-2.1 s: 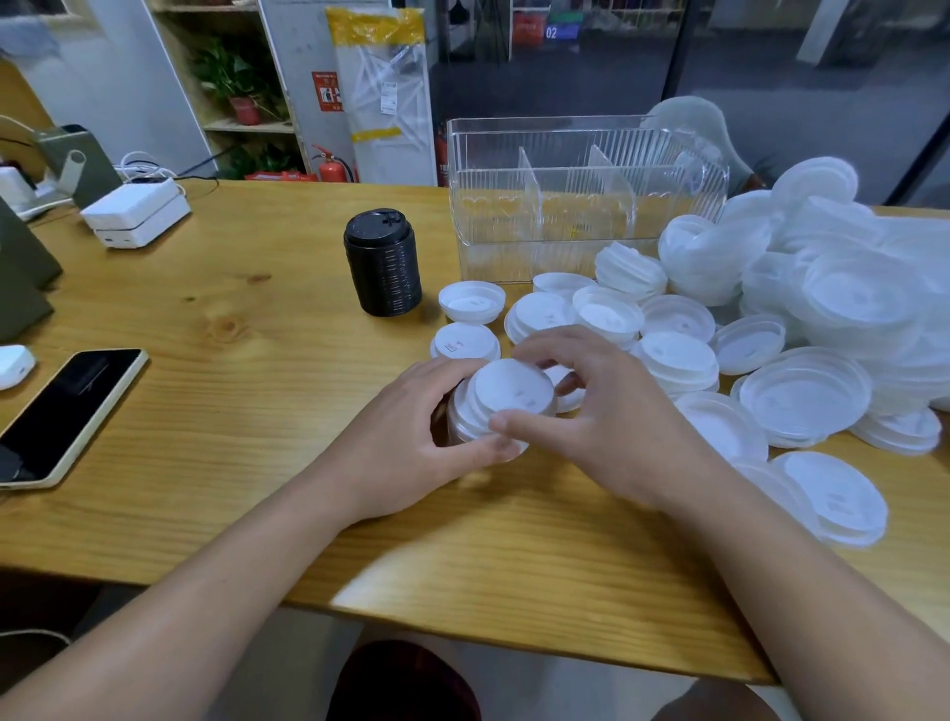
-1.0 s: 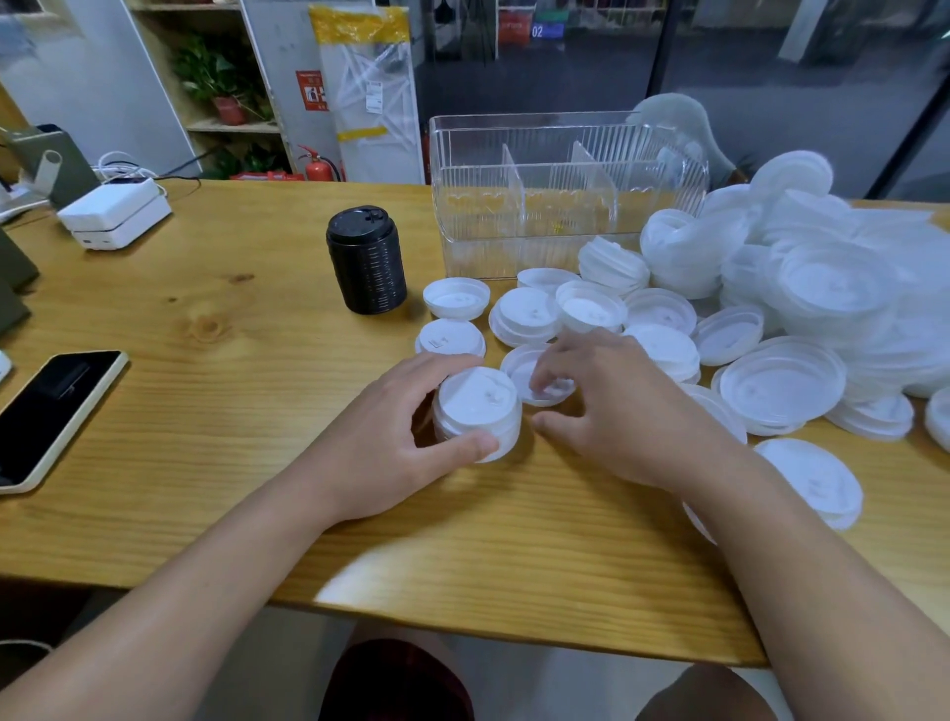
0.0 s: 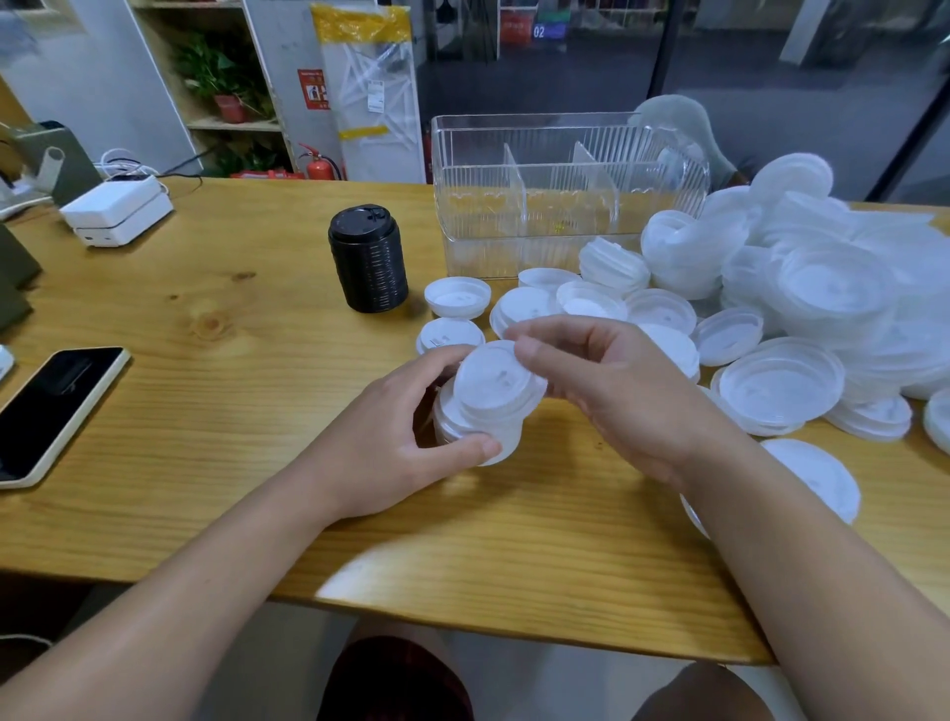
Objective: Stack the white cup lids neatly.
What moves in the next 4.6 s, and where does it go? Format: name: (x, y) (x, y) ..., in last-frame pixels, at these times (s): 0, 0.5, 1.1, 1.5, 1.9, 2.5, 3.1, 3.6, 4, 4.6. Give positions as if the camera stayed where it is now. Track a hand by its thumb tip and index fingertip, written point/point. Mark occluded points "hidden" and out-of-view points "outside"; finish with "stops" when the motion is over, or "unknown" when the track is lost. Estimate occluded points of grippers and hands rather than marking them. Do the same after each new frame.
stack of white cup lids: (478, 425) (477, 419) (476, 419) (473, 419) (486, 401) (487, 408) (487, 408) (488, 401) (489, 400) (479, 387)
white cup lid: (499, 381) (480, 391) (477, 397) (473, 396) (488, 382) (488, 386) (488, 386) hidden hidden hidden
white cup lid: (450, 337) (450, 337) (450, 337) (450, 337) (456, 337) (473, 307) (537, 317) (488, 376) (487, 379) (477, 365)
white cup lid: (525, 306) (525, 306) (525, 306) (525, 306) (525, 306) (525, 306) (525, 306) (525, 306) (525, 306) (530, 286)
left hand: (491, 445)/(492, 365) (495, 463)/(475, 340) (492, 465)/(483, 356) (421, 333)/(426, 320) (469, 360)/(443, 297) (492, 349)/(461, 273) (480, 361)/(492, 305) (498, 446)/(480, 301) (500, 456)/(493, 311) (494, 410)/(492, 344)
right hand: (525, 351)/(511, 346) (487, 420)/(491, 351) (484, 421)/(481, 365) (478, 420)/(478, 382) (484, 419)/(489, 365) (509, 351)/(505, 309) (511, 354)/(559, 281) (498, 410)/(491, 353) (493, 415)/(489, 342) (501, 310)/(534, 269)

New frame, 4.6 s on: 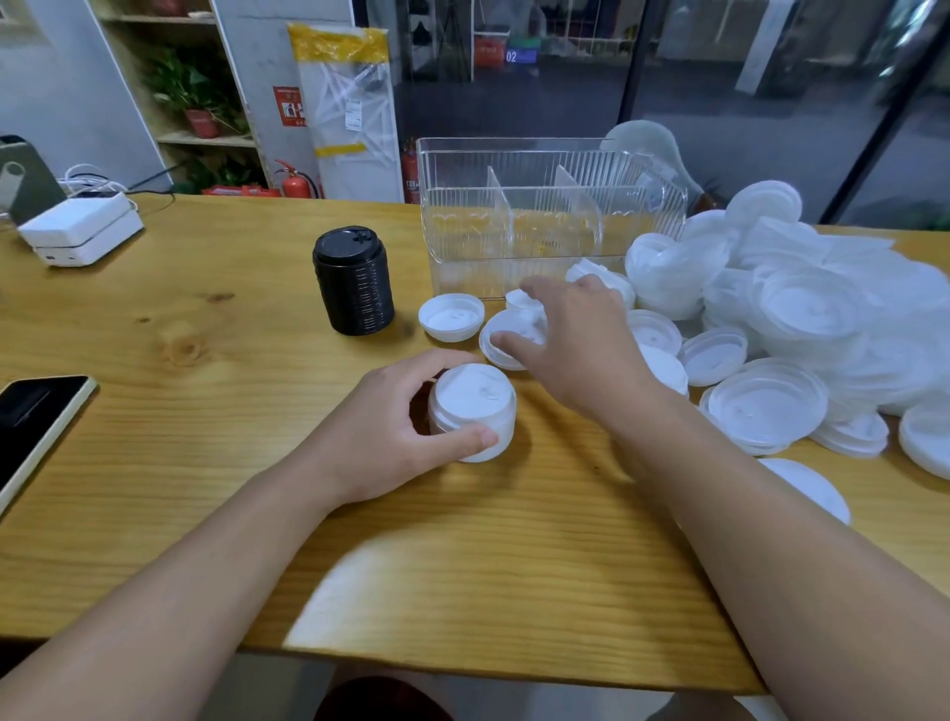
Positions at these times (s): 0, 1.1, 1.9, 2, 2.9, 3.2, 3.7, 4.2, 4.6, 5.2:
white cup lid: (522, 309) (511, 350) (478, 388) (478, 389) (477, 392) (465, 399) (456, 392) hidden hidden hidden
white cup lid: (508, 342) (508, 342) (508, 342) (508, 342) (536, 327) (516, 366) (501, 381) (477, 384) (470, 386) (467, 386)
left hand: (490, 437)/(486, 369) (484, 451)/(477, 368) (492, 463)/(479, 344) (501, 446)/(483, 338) (496, 444)/(476, 366) (496, 441)/(482, 366) (493, 444)/(474, 364) (490, 453)/(475, 368) (495, 455)/(471, 361) (485, 447)/(476, 339)
right hand: (493, 333)/(524, 291) (517, 369)/(520, 291) (481, 406)/(474, 328) (508, 340)/(502, 310) (567, 293)/(546, 277) (537, 311)/(515, 330) (483, 405)/(496, 341) (452, 405)/(464, 379) (453, 405)/(457, 381) (468, 362)/(456, 357)

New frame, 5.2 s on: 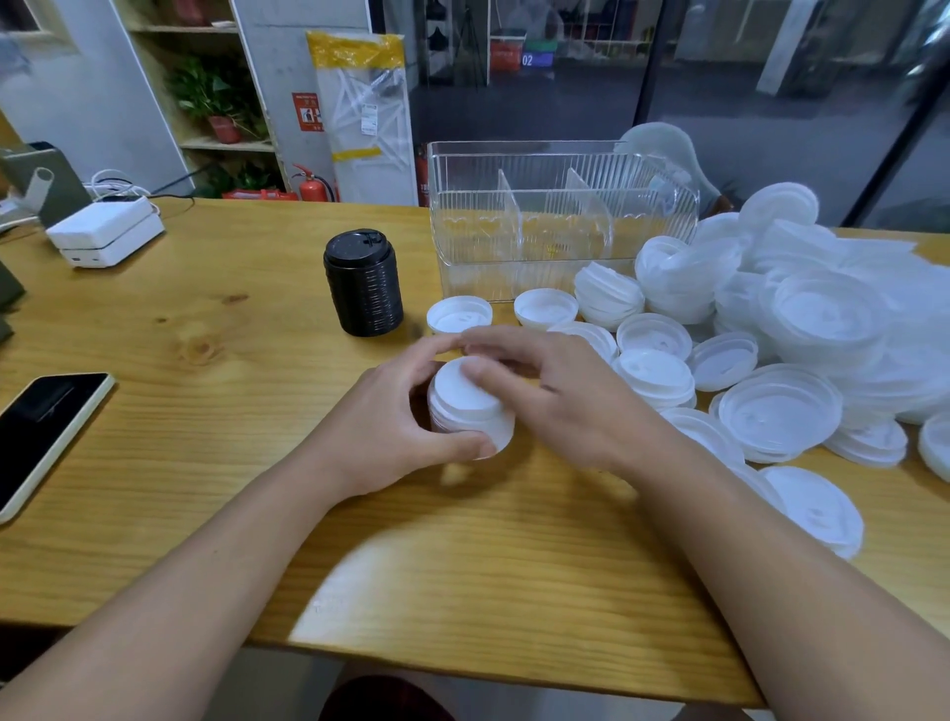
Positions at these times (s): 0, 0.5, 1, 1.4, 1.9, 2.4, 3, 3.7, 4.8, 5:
stack of white cup lids: (471, 409) (449, 390) (471, 413) (478, 415) (476, 407) (474, 411) (472, 402) stops
white cup lid: (468, 387) (445, 369) (470, 393) (479, 393) hidden hidden hidden hidden hidden hidden
white cup lid: (459, 315) (458, 315) (521, 344) (499, 325) (477, 375) (476, 383) (473, 378) hidden hidden hidden
white cup lid: hidden hidden (535, 374) (535, 374) (535, 374) (535, 374) (532, 377) (479, 351) (468, 374) (468, 373)
left hand: (488, 448)/(481, 341) (464, 421)/(461, 350) (487, 450)/(486, 369) (492, 450)/(491, 368) (493, 446)/(480, 365) (488, 451)/(480, 360) (492, 410)/(483, 346) (495, 430)/(470, 340) (492, 435)/(458, 316) (496, 429)/(466, 323)
right hand: (472, 363)/(461, 359) (501, 348)/(472, 351) (530, 369)/(536, 344) (535, 298)/(525, 286) (476, 382)/(480, 338) (493, 420)/(479, 336) (509, 417)/(501, 368) (518, 366)/(499, 322) (478, 397)/(472, 343) (474, 352)/(471, 323)

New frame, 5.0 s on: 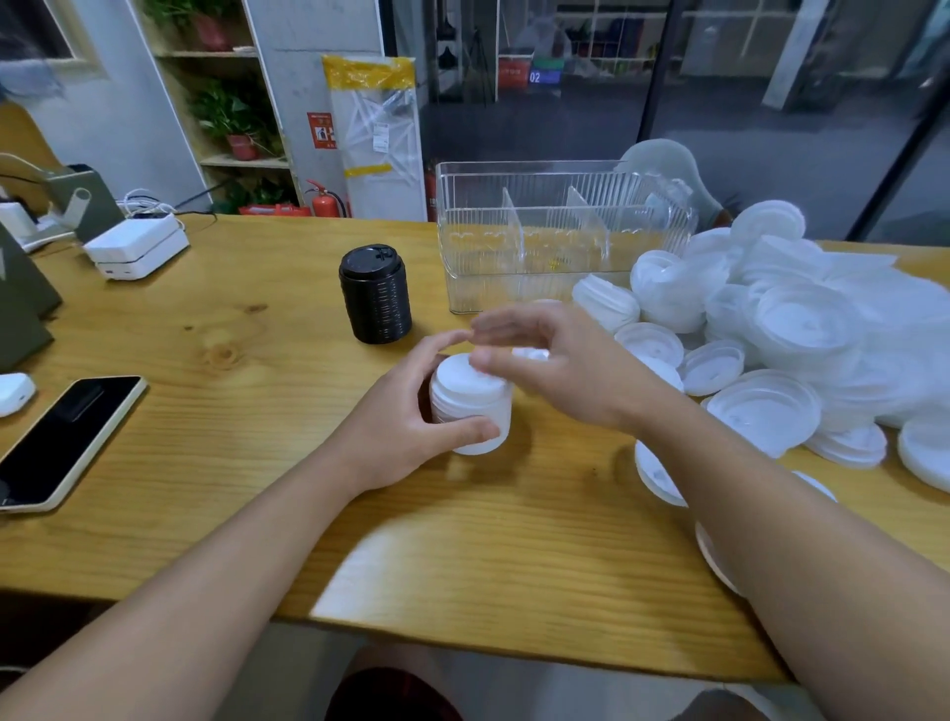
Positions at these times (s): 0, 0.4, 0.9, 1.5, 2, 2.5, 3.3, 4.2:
stack of white cup lids: (472, 403) (518, 458) (646, 538) (635, 553) (611, 561) (611, 571) (609, 570) (621, 560)
white cup lid: (471, 376) (528, 443) (694, 549) (683, 572) (652, 587) (644, 595) hidden hidden
white cup lid: (717, 562) (717, 562) (777, 571) (780, 550) (724, 584) (755, 545) (621, 539) (633, 538)
white cup lid: (661, 473) (661, 473) (661, 473) (661, 473) (661, 473) (661, 473) hidden (704, 494)
left hand: (497, 429)/(470, 332) (553, 496)/(529, 408) (705, 578)/(656, 478) (692, 594)/(647, 487) (667, 598)/(626, 498) (655, 609)/(616, 509) (648, 620)/(611, 490) (689, 572)/(635, 469)
right hand: (477, 357)/(475, 331) (553, 277)/(547, 303) (791, 528)/(753, 510) (829, 532)/(812, 506) (723, 576)/(734, 497) (738, 560)/(790, 475) (671, 558)/(651, 455) (726, 508)/(750, 475)

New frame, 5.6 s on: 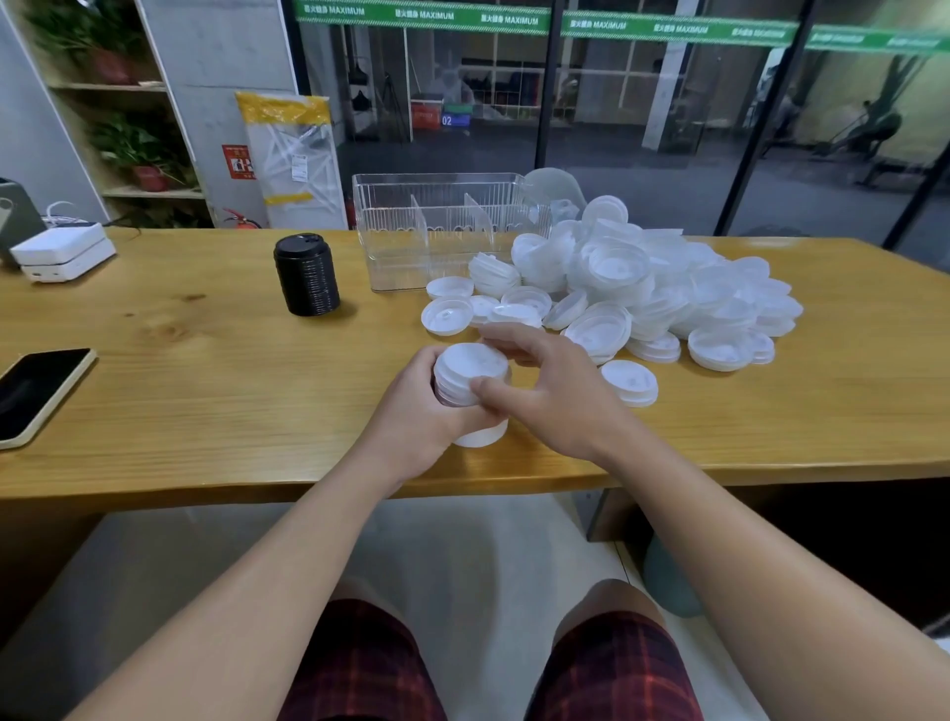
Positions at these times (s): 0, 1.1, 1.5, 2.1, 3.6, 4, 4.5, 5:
stack of white cup lids: (471, 395) (474, 390) (476, 391) (478, 392) (441, 336) (438, 323) (444, 324) (446, 326)
white cup lid: (628, 382) (625, 381) (613, 387) (488, 353) (439, 303) (436, 292) (443, 294) hidden
white cup lid: (515, 315) (515, 315) (515, 315) (515, 315) (501, 307) (491, 302) (495, 301) (446, 295)
left hand: (508, 413)/(477, 358) (513, 406)/(478, 351) (519, 404)/(478, 343) (518, 394)/(493, 357) (475, 321)/(456, 299) (464, 308)/(453, 296) (466, 332)/(440, 284) (468, 343)/(439, 279)
right hand: (478, 383)/(484, 329) (607, 382)/(656, 359) (599, 391)/(639, 351) (495, 362)/(506, 311) (479, 308)/(526, 295) (493, 320)/(501, 268) (478, 310)/(508, 269) (454, 314)/(459, 267)

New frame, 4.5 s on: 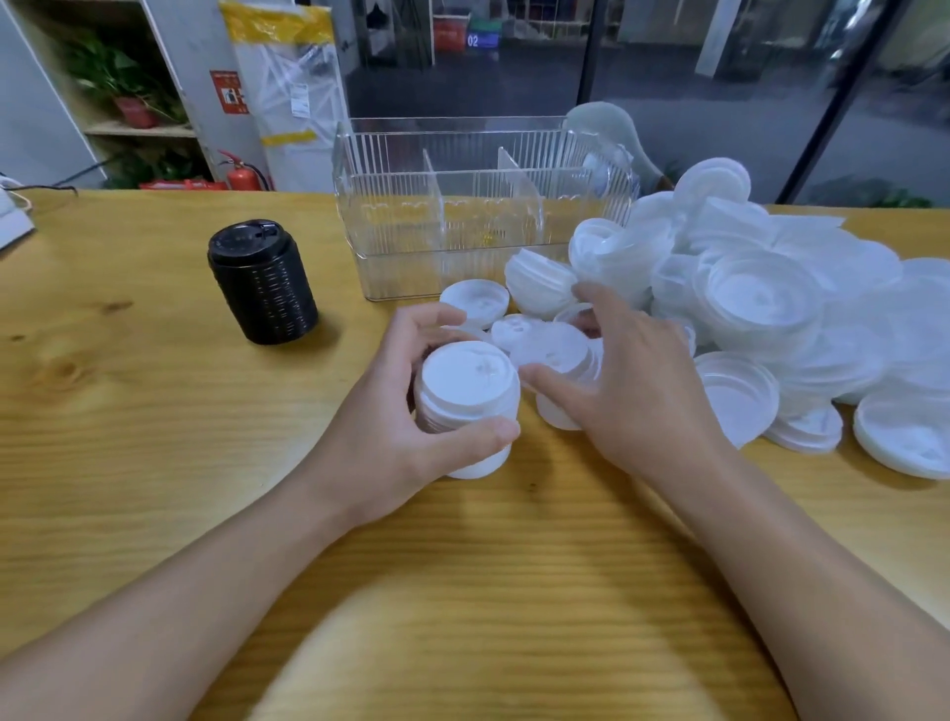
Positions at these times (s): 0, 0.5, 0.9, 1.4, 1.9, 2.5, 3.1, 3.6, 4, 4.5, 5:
stack of white cup lids: (468, 406) (472, 412) (475, 415) (466, 406) (468, 411) (455, 404) (480, 425) (484, 422) (470, 411) (462, 403) (446, 394)
white cup lid: (552, 352) (465, 380) (471, 388) (470, 384) (479, 388) (462, 380) hidden hidden hidden hidden hidden
white cup lid: hidden hidden hidden (579, 390) (562, 387) (550, 388) (482, 377) (485, 381) (470, 374) (461, 367) (448, 358)
white cup lid: hidden hidden hidden hidden hidden hidden (582, 402) (582, 402) (582, 402) (554, 379) (539, 393)
left hand: (507, 431)/(463, 327) (508, 445)/(461, 317) (506, 448)/(463, 316) (501, 445)/(475, 332) (504, 416)/(485, 338) (493, 413)/(461, 340) (509, 450)/(492, 356) (510, 465)/(488, 348) (498, 445)/(480, 349) (493, 429)/(471, 344) (478, 413)/(453, 330)
right hand: (523, 365)/(573, 292) (487, 401)/(497, 307) (507, 398)/(490, 318) (541, 386)/(547, 286) (546, 414)/(530, 325) (526, 396)/(553, 315) (505, 411)/(495, 306) (509, 404)/(509, 318) (548, 385)/(555, 334) (554, 387)/(569, 393) (556, 363)/(569, 340)

